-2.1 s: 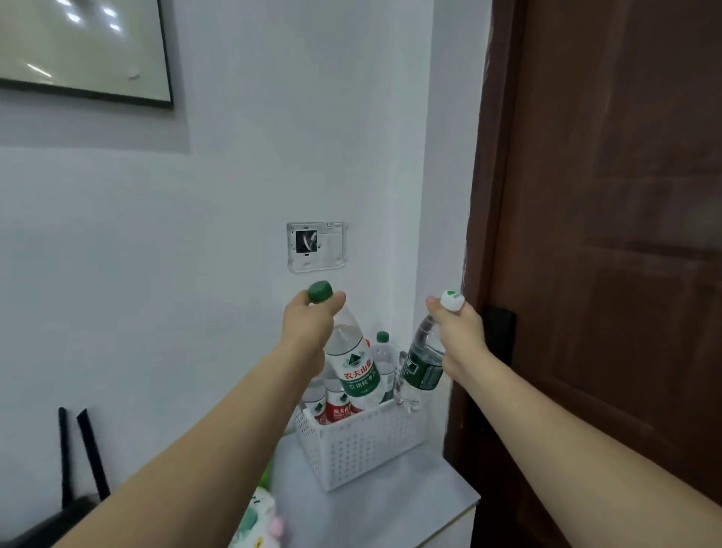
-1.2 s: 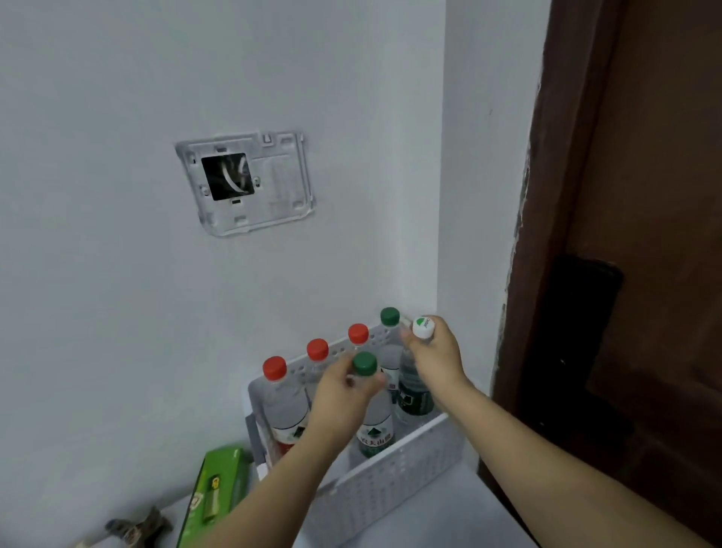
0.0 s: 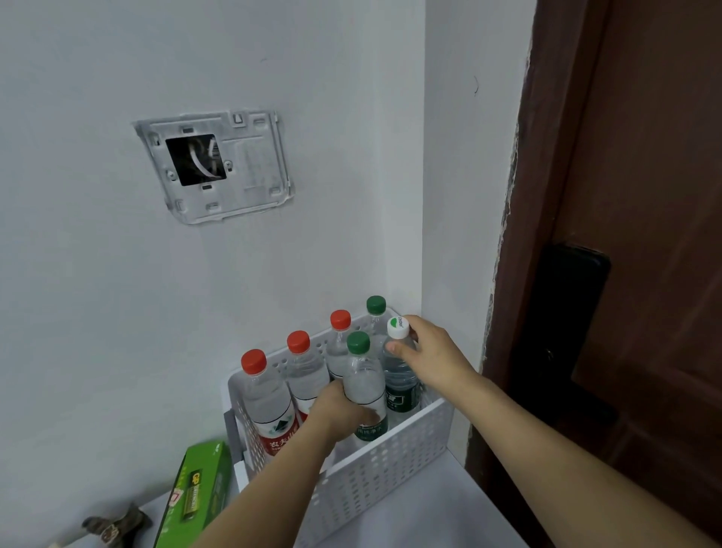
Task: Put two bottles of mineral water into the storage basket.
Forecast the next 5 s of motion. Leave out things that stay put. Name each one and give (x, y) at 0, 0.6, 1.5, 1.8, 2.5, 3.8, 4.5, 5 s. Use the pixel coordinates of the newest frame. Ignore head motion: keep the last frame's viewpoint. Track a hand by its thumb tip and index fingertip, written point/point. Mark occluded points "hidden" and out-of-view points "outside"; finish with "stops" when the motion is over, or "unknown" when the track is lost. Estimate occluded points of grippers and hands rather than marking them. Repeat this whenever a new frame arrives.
green-capped water bottle: (364, 390) (363, 417) (363, 417) (363, 417) hidden hidden hidden hidden
left hand: (380, 421)/(366, 393) (370, 340)/(351, 325) unknown
right hand: (385, 342)/(389, 327) (470, 352)/(487, 311) unknown

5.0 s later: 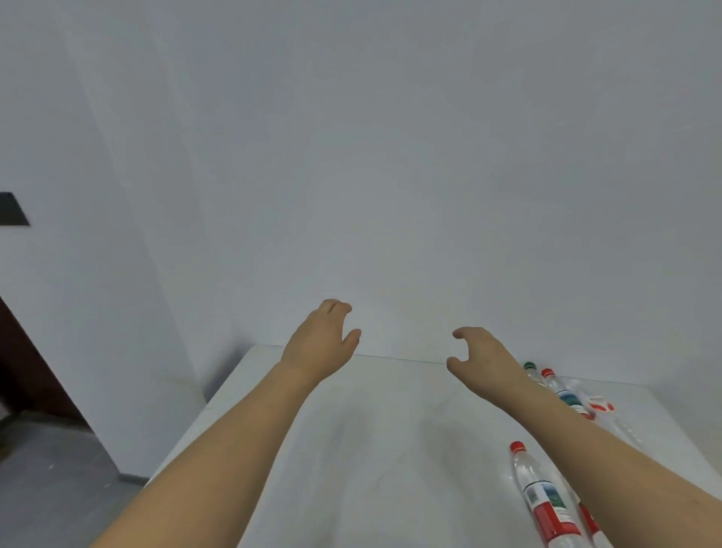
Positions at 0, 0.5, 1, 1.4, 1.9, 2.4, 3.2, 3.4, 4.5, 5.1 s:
red-capped water bottle: (545, 501) (545, 501) (545, 501) (557, 500) (567, 355) (596, 219) outside outside outside outside
red-capped water bottle: (589, 520) (589, 520) (589, 520) (583, 509) (607, 355) (689, 229) (199, 229) (60, 233) outside outside
left hand: (356, 325)/(347, 303) (452, 381)/(430, 371) (542, 461)/(516, 467) (552, 474)/(526, 480) (540, 343)/(505, 331) (546, 181)/(484, 166) (8, 192)/outside outside outside outside
right hand: (451, 356)/(455, 329) (554, 385)/(550, 365) (563, 452)/(574, 457) (555, 460)/(569, 469) (589, 314)/(590, 313) (633, 163)/(617, 164) (141, 106)/(201, 116) (15, 123)/(90, 128) outside outside

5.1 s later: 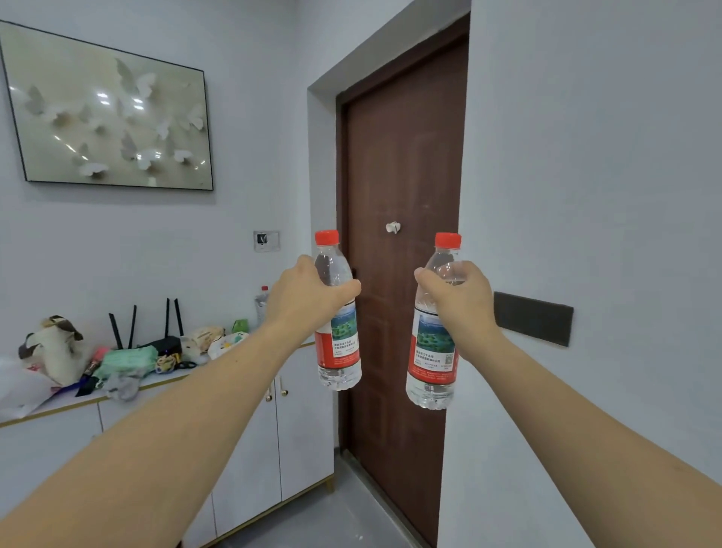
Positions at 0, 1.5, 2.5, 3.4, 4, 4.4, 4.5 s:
red-capped water bottle: (335, 314) (256, 244) (267, 271) (270, 296) stops
red-capped water bottle: (435, 325) (293, 251) (282, 278) (280, 297) stops
left hand: (355, 280)/(326, 270) (265, 238)/(255, 236) (272, 274)/(266, 271) (275, 303)/(269, 297) (275, 302)/(269, 300) (276, 277)/(272, 270) (281, 273)/(279, 265)
right hand: (420, 266)/(435, 267) (294, 234)/(301, 234) (280, 266)/(281, 267) (279, 292)/(277, 285) (277, 291)/(276, 284) (292, 276)/(294, 268) (297, 272)/(300, 265)

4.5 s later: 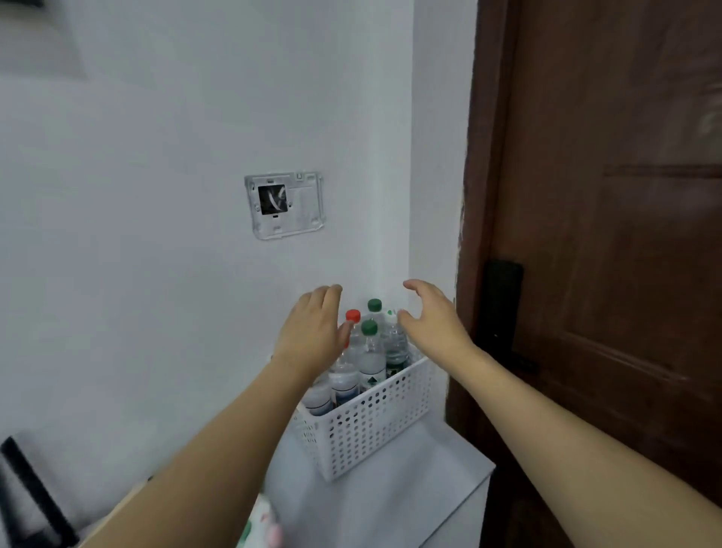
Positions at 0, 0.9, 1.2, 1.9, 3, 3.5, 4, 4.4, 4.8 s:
left hand: (349, 315)/(336, 286) outside unknown
right hand: (401, 311)/(403, 281) outside unknown

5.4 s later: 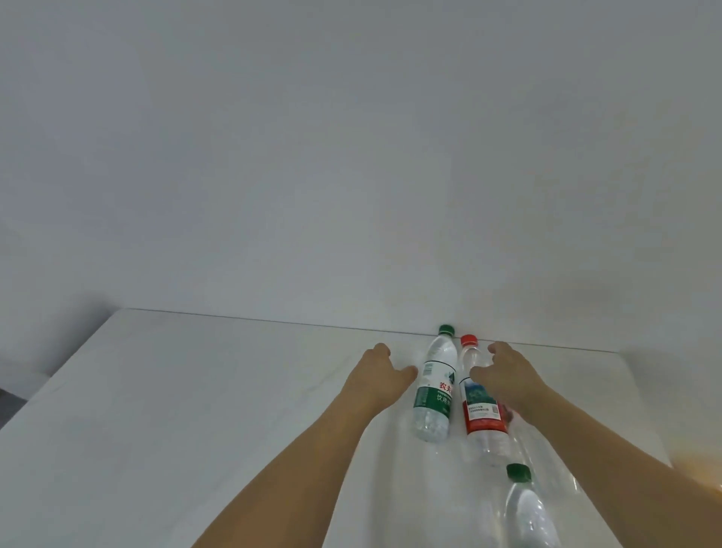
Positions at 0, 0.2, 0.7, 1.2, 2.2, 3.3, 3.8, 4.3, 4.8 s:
green-capped water bottle: (437, 384) (439, 379) (389, 390) (341, 325) hidden hidden outside outside outside
red-capped water bottle: (482, 401) (481, 402) (450, 403) (423, 308) hidden outside outside outside outside
left hand: (414, 365)/(385, 351) (453, 410)/(420, 394) (400, 418)/(370, 404) (363, 354)/(340, 337) unknown
right hand: (473, 373)/(487, 351) (464, 385)/(481, 375) (426, 402)/(445, 395) (389, 296)/(415, 274) unknown

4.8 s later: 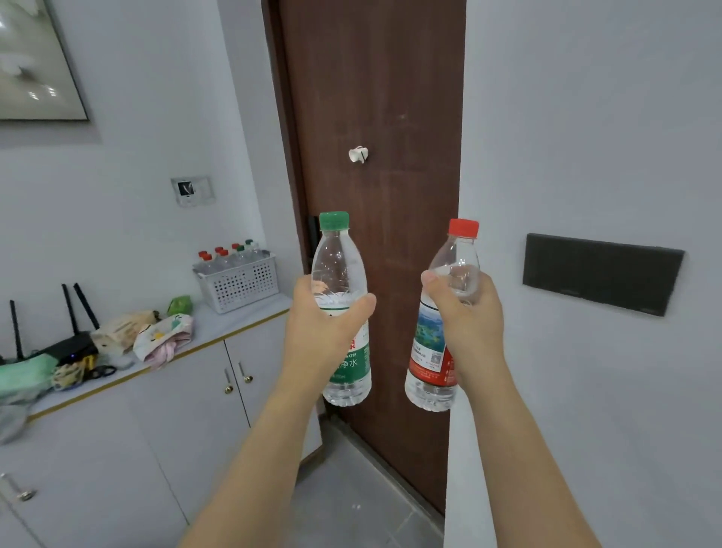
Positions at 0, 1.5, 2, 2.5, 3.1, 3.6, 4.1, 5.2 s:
green-capped water bottle: (341, 311) (218, 227) (204, 230) (211, 255) (212, 268) (216, 270) (218, 265) hidden
red-capped water bottle: (443, 319) (256, 223) (232, 225) (230, 248) (227, 263) (229, 263) (235, 260) hidden
left hand: (371, 295)/(336, 282) (229, 223)/(219, 222) (215, 229)/(203, 228) (219, 260)/(212, 251) (219, 267)/(213, 268) (222, 267)/(213, 272) (228, 235)/(225, 230) (338, 232)/(343, 218)
right hand: (430, 272)/(447, 264) (251, 212)/(264, 211) (226, 220)/(236, 215) (221, 246)/(232, 237) (231, 254)/(233, 262) (231, 251)/(235, 265) (246, 238)/(247, 240) (366, 245)/(387, 229)

